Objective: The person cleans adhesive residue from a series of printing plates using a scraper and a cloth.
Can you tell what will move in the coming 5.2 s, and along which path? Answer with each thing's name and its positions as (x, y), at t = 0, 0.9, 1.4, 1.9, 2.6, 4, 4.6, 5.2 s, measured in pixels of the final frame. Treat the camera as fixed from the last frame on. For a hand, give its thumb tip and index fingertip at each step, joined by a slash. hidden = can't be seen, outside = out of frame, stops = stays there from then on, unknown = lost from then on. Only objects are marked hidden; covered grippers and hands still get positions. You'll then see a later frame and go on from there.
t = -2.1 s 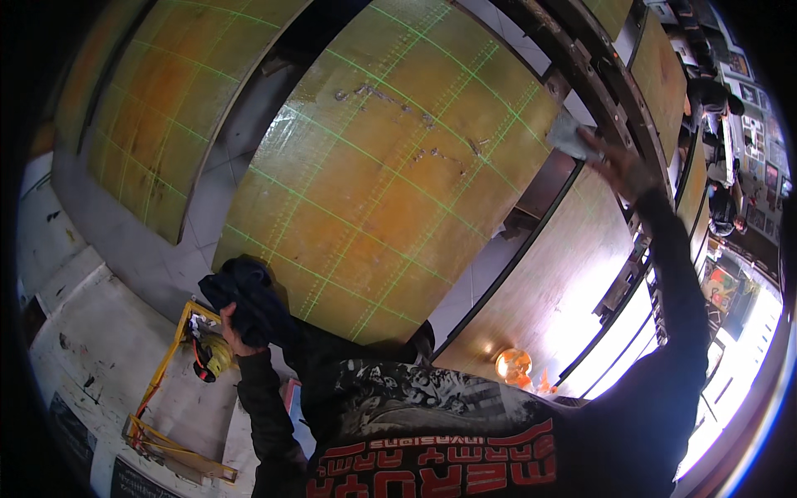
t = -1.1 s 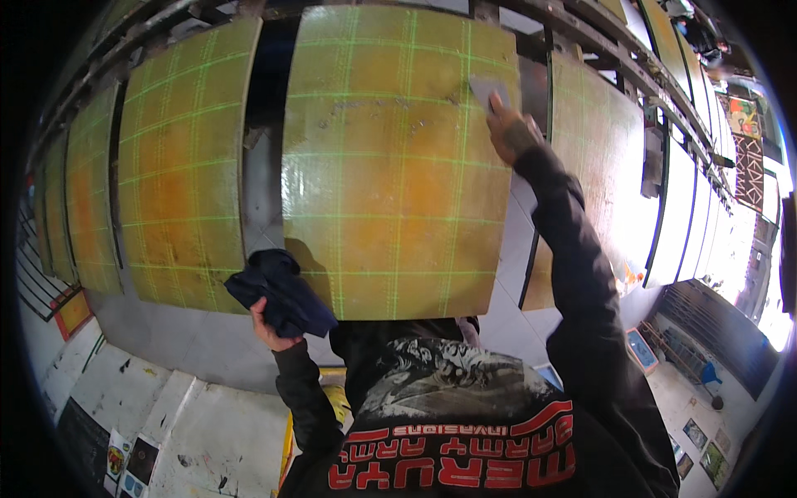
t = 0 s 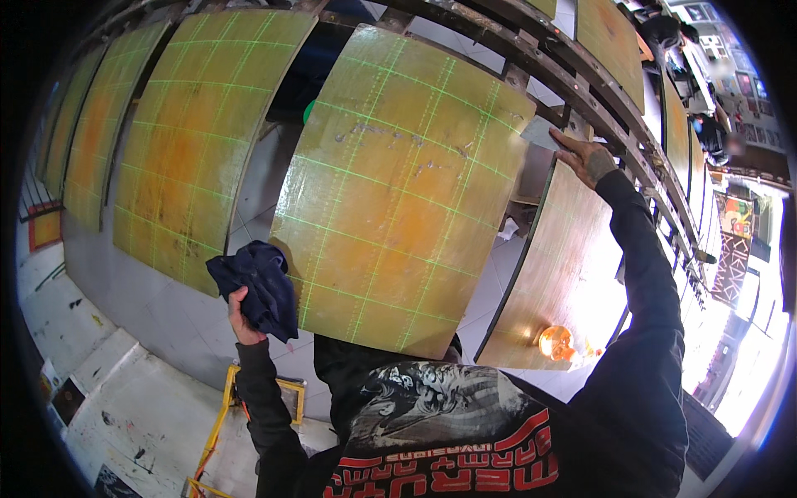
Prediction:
metal scraper: (547, 132) (521, 114) (457, 95) (444, 82) (422, 81) (352, 177) (384, 109) (426, 84)
dark navy cloth: (257, 288) (257, 297) (256, 293) (257, 293) (183, 314) (180, 287) stops
left hand: (239, 290)/(244, 271) (237, 301)/(247, 283) (237, 296)/(247, 279) (242, 294)/(250, 274) (169, 319)/(172, 301) (164, 291)/(167, 276) (168, 291)/(173, 276) (170, 291)/(171, 282)
right hand: (558, 153)/(552, 128) (538, 129)/(521, 107) (481, 111)/(464, 91) (465, 91)/(452, 76) (444, 99)/(427, 78) (344, 192)/(372, 164) (367, 133)/(383, 114) (410, 98)/(445, 85)

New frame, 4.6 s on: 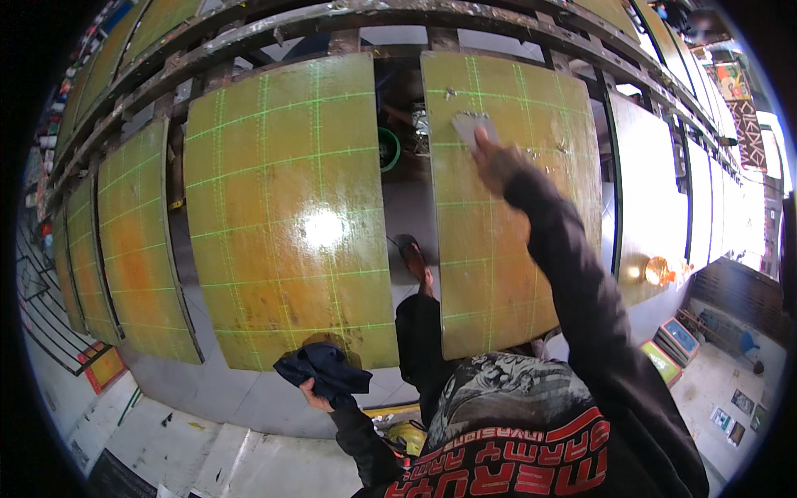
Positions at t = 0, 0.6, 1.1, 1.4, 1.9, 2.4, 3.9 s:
metal scraper: (477, 132) (523, 102) (559, 85) (567, 96) (545, 73) (498, 57) (429, 54)
dark navy cloth: (323, 371) (322, 370) (312, 372) (307, 374) (305, 376) (308, 377) (311, 373)
left hand: (309, 383)/(305, 366) (311, 381)/(307, 372) (292, 378)/(290, 363) (292, 383)/(284, 366) (294, 387)/(284, 373) (298, 390)/(298, 383) (294, 384)/(293, 371)
right hand: (475, 160)/(475, 136) (524, 122)/(531, 97) (574, 100)/(562, 68) (580, 105)/(566, 89) (554, 76)/(534, 63) (517, 56)/(491, 42) (440, 60)/(421, 44)

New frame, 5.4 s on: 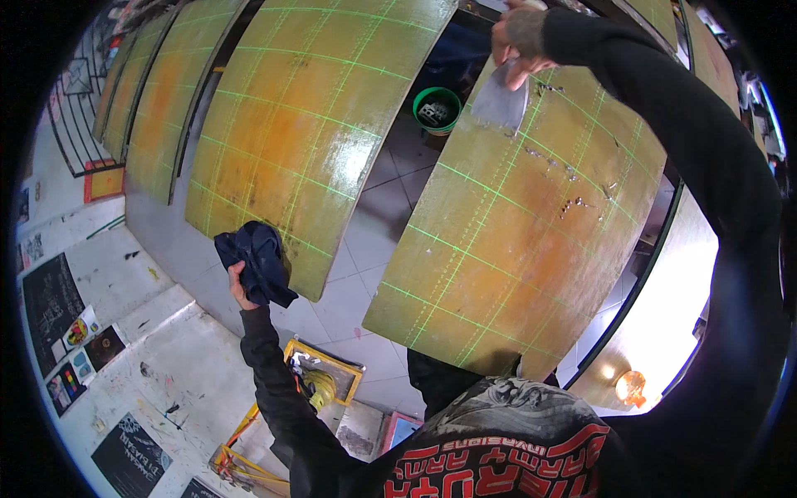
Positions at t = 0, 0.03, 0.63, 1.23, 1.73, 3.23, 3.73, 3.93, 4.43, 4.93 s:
metal scraper: (503, 95) (496, 91) (533, 78) (565, 53) (565, 50) (559, 34) (548, 46) (555, 61) (531, 176) (520, 205)
dark navy cloth: (257, 261) (253, 270) (255, 264) (254, 267) (255, 262) (248, 272) (245, 277) (246, 274) (256, 258) (309, 316)
left hand: (233, 271)/(240, 256) (233, 275)/(238, 260) (235, 269)/(242, 266) (231, 270)/(239, 265) (235, 270)/(241, 262) (227, 278)/(232, 271) (225, 281)/(228, 265) (226, 278)/(229, 262) (231, 260)/(239, 255) (297, 323)/(298, 315)
right hand: (511, 76)/(507, 56) (511, 74)/(507, 55) (541, 77)/(531, 58) (574, 48)/(576, 28) (582, 49)/(580, 29) (567, 15)/(559, 5) (563, 24)/(555, 12) (570, 45)/(562, 31) (547, 172)/(546, 150) (533, 202)/(530, 172)

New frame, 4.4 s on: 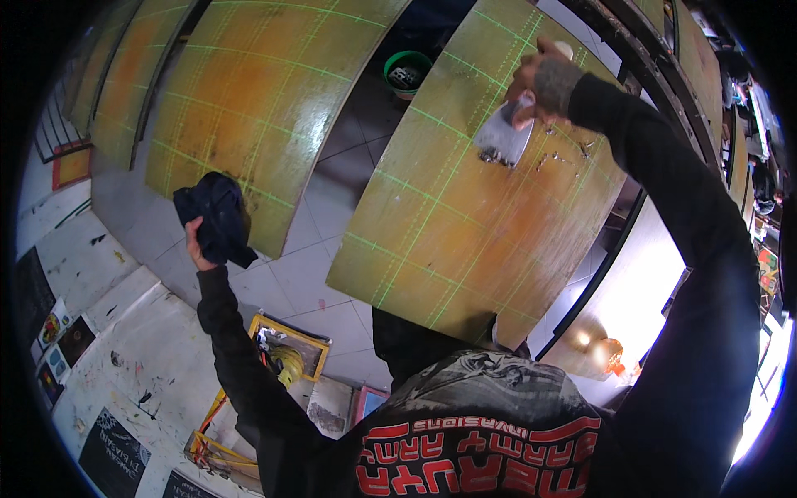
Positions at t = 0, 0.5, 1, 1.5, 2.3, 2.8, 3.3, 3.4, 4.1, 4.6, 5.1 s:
metal scraper: (508, 131) (496, 158) (483, 197) (438, 274) (337, 446) (626, 184) (635, 67) (623, 70) (586, 72) (566, 127) (534, 193)
dark navy cloth: (217, 219) (271, 279) (416, 296) (419, 311) (303, 431) (294, 414) (387, 364) (396, 362) (436, 339) (439, 316) (443, 306)
left hand: (191, 223)/(200, 217) (258, 287)/(260, 279) (403, 302)/(412, 294) (413, 318)/(420, 310) (278, 439)/(277, 439) (286, 435)/(277, 415) (374, 381)/(371, 358) (383, 377)/(381, 355) (422, 350)/(423, 328) (426, 328)/(429, 311) (428, 315)/(436, 299)
right hand: (525, 127)/(525, 107) (510, 156)/(507, 126) (489, 202)/(491, 167) (447, 282)/(445, 241) (405, 422)/(357, 460) (674, 202)/(663, 178) (649, 72)/(655, 68) (636, 69)/(640, 58) (595, 71)/(601, 52) (574, 136)/(573, 95) (539, 207)/(543, 156)

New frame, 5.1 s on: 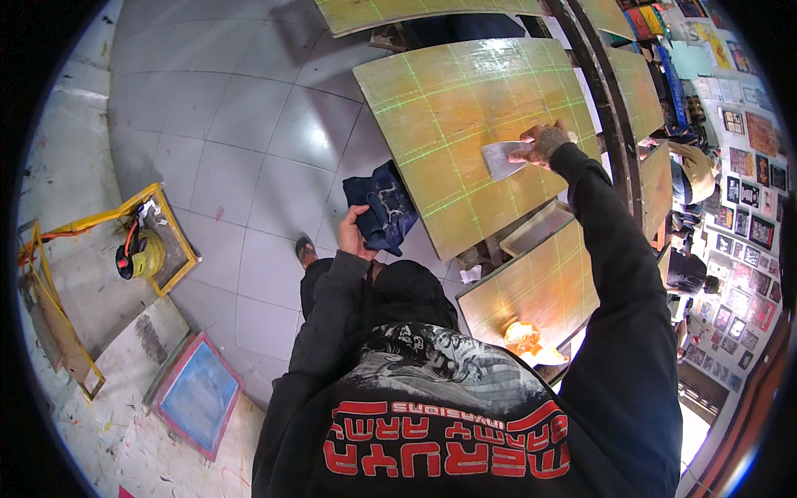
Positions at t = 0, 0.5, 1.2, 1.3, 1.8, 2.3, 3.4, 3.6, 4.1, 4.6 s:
metal scraper: (507, 158) (408, 195) (328, 156) (337, 160) (469, 120) (586, 122) (503, 133) (463, 148) (309, 141) (325, 201)
dark navy cloth: (381, 208) (355, 208) (257, 163) (257, 155) (283, 111) (309, 168) (342, 186) (347, 185) (272, 173) (237, 153)
left hand: (364, 206)/(377, 200) (338, 205)/(354, 203) (223, 161)/(248, 148) (221, 155)/(246, 142) (239, 117)/(274, 94) (282, 168)/(300, 151) (321, 183)/(334, 173) (323, 184)/(335, 179) (249, 171)/(271, 160) (208, 154)/(230, 142)
right hand: (509, 162)/(525, 140) (410, 204)/(433, 184) (387, 192)/(331, 164) (400, 195)/(343, 167) (504, 149)/(498, 123) (592, 119)/(601, 128) (510, 135)/(520, 120) (467, 150)/(487, 134) (332, 146)/(328, 129) (379, 213)/(334, 188)

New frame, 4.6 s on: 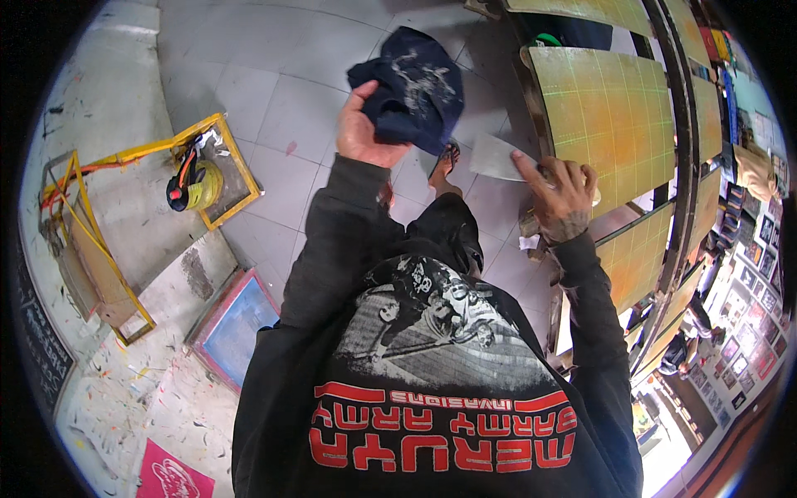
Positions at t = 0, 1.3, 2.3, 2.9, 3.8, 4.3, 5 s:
metal scraper: (501, 159) (660, 159) (658, 102) (639, 106) (626, 131) (646, 143) (658, 163)
dark navy cloth: (410, 90) (437, 119) (442, 175) (445, 174) (437, 171) (444, 150) (441, 116)
left hand: (375, 82)/(400, 77) (410, 121)/(424, 107) (421, 184)/(428, 164) (422, 181)/(430, 161) (414, 178)/(423, 159) (421, 155)/(429, 140) (417, 112)/(431, 104)
right hand: (544, 182)/(521, 152) (671, 169)/(670, 168) (663, 103)/(669, 92) (648, 102)/(652, 92) (631, 132)/(636, 121) (649, 146)/(656, 139) (661, 165)/(675, 167)

